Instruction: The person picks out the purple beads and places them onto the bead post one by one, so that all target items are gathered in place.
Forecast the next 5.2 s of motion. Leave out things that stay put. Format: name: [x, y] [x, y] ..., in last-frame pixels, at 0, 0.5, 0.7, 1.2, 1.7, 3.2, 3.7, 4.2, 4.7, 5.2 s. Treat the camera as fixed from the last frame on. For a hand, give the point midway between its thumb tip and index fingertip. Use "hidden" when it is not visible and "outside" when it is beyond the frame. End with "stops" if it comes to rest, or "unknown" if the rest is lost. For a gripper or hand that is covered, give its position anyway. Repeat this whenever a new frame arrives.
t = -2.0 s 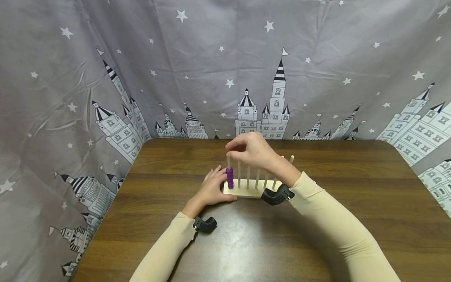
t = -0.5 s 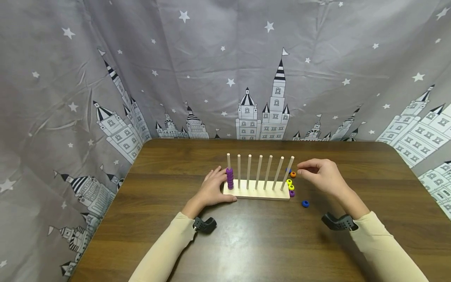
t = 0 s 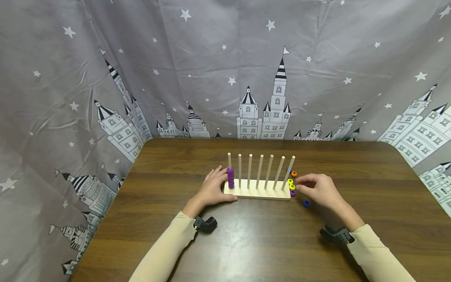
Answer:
purple bead: [293, 193] [293, 193] [293, 193] [294, 192] [294, 192] [294, 191] [296, 190] [298, 186] [298, 178] [301, 166]
right hand: [287, 184] [286, 192] [286, 192] [284, 192] [284, 193] [284, 192] [286, 189] [287, 185] [288, 179] [290, 168]

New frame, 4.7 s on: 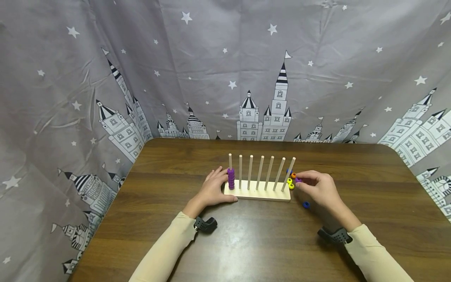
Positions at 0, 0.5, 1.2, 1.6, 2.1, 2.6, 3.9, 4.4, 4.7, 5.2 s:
purple bead: [298, 180] [300, 168] [298, 144] [281, 139] [259, 138] [238, 143] [230, 154] [229, 156] [229, 157] [231, 167]
right hand: [288, 180] [290, 170] [285, 146] [270, 140] [248, 139] [228, 145] [220, 156] stops

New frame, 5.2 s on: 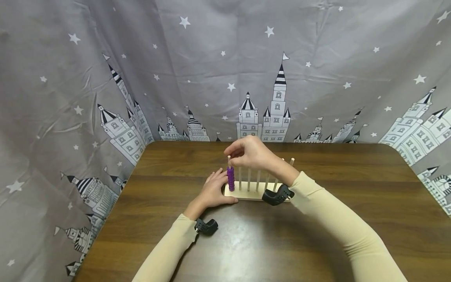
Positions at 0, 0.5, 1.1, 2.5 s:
right hand: [220, 159] [219, 159] [219, 158] [280, 142]

